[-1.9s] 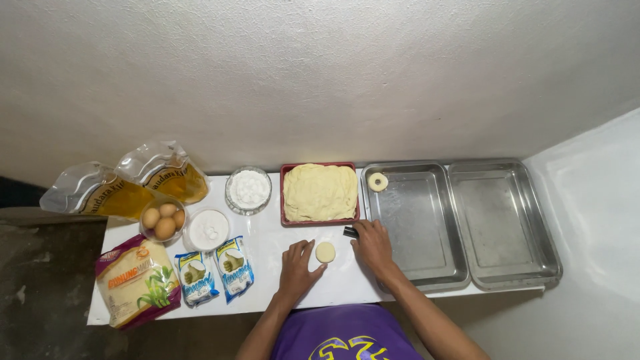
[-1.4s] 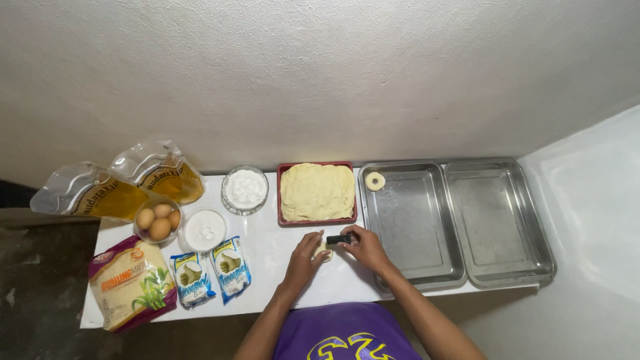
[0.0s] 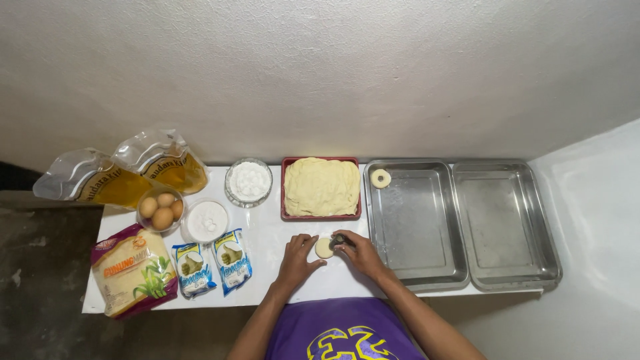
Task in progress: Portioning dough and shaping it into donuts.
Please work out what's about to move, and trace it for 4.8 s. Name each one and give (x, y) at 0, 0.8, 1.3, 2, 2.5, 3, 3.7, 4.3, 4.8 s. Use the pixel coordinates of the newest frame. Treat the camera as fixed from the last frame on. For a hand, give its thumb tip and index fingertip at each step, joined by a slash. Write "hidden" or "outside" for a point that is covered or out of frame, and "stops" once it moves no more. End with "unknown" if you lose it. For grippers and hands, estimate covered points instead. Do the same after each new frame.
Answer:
black cylindrical dough cutter: (337, 242) (327, 245) (323, 234) (329, 231) (332, 224) stops
left hand: (325, 266)/(318, 237) (325, 263)/(319, 238) (325, 252)/(322, 242) (318, 260)/(320, 244) (317, 272)/(322, 251) (316, 272)/(322, 250) (311, 274)/(317, 248) (309, 264)/(320, 244) (308, 268)/(321, 247)
right hand: (336, 248)/(334, 233) (331, 254)/(325, 234) (337, 244)/(332, 228) (339, 236)/(340, 226) (333, 263)/(328, 242) (328, 267)/(328, 243) (325, 269)/(326, 241) (326, 274)/(328, 244) (327, 279)/(327, 248)

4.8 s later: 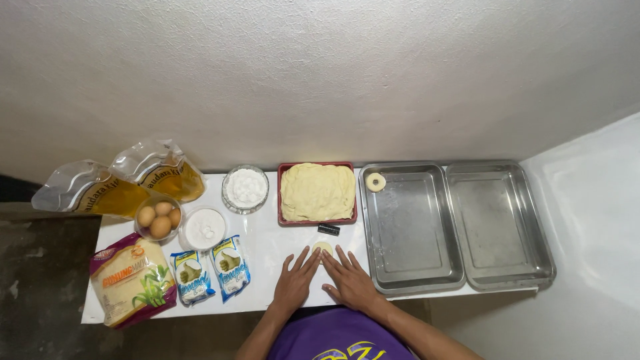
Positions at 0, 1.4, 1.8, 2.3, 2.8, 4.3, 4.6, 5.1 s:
black cylindrical dough cutter: (329, 229) (328, 231) (327, 233) (335, 241) (328, 246) (334, 239) (337, 240) (328, 247)
left hand: (305, 276)/(318, 254) (324, 273)/(315, 242) (330, 267)/(316, 240) (321, 252)/(320, 236) (322, 267)/(314, 242) stops
right hand: (324, 287)/(323, 255) (337, 247)/(339, 234) (332, 240)/(333, 227) (329, 251)/(332, 231) (328, 253)/(328, 239) (334, 245)/(336, 233) (333, 246)/(335, 233) (330, 252)/(325, 235)

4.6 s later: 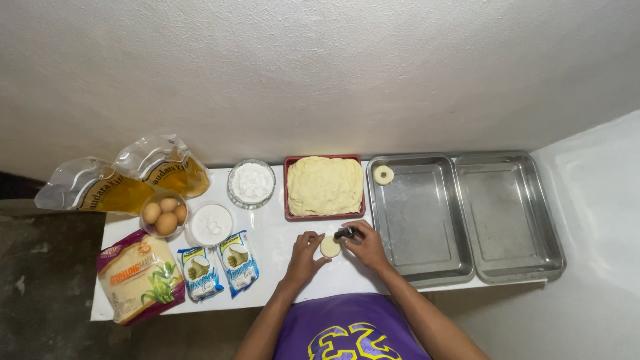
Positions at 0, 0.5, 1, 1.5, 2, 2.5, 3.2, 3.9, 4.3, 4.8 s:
black cylindrical dough cutter: (345, 233) (336, 240) (331, 245) (330, 246) (332, 246) (331, 244) (332, 246) (325, 247) stops
right hand: (342, 239)/(343, 225) (338, 245)/(334, 228) (335, 249)/(326, 234) (335, 252)/(327, 234) (345, 245)/(336, 232) (336, 254)/(328, 231) (350, 246)/(339, 230) (330, 254)/(325, 236) stops

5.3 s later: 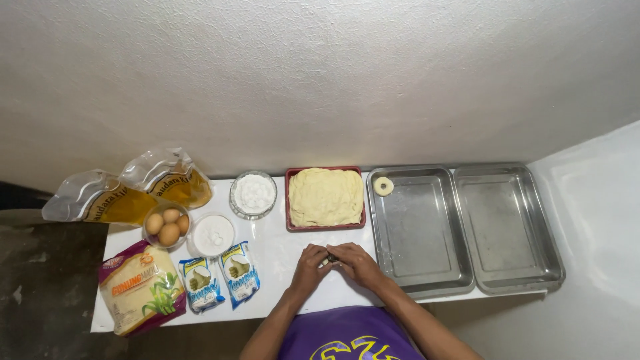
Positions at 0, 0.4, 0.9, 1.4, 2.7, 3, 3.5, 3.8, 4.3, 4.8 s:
left hand: (335, 264)/(332, 253) (332, 275)/(323, 245) (333, 274)/(324, 247) (332, 273)/(324, 247) (331, 270)/(325, 246) (331, 271)/(325, 247) (331, 270)/(321, 245) (329, 270)/(323, 248) (328, 271)/(322, 251) (324, 252)/(326, 251)

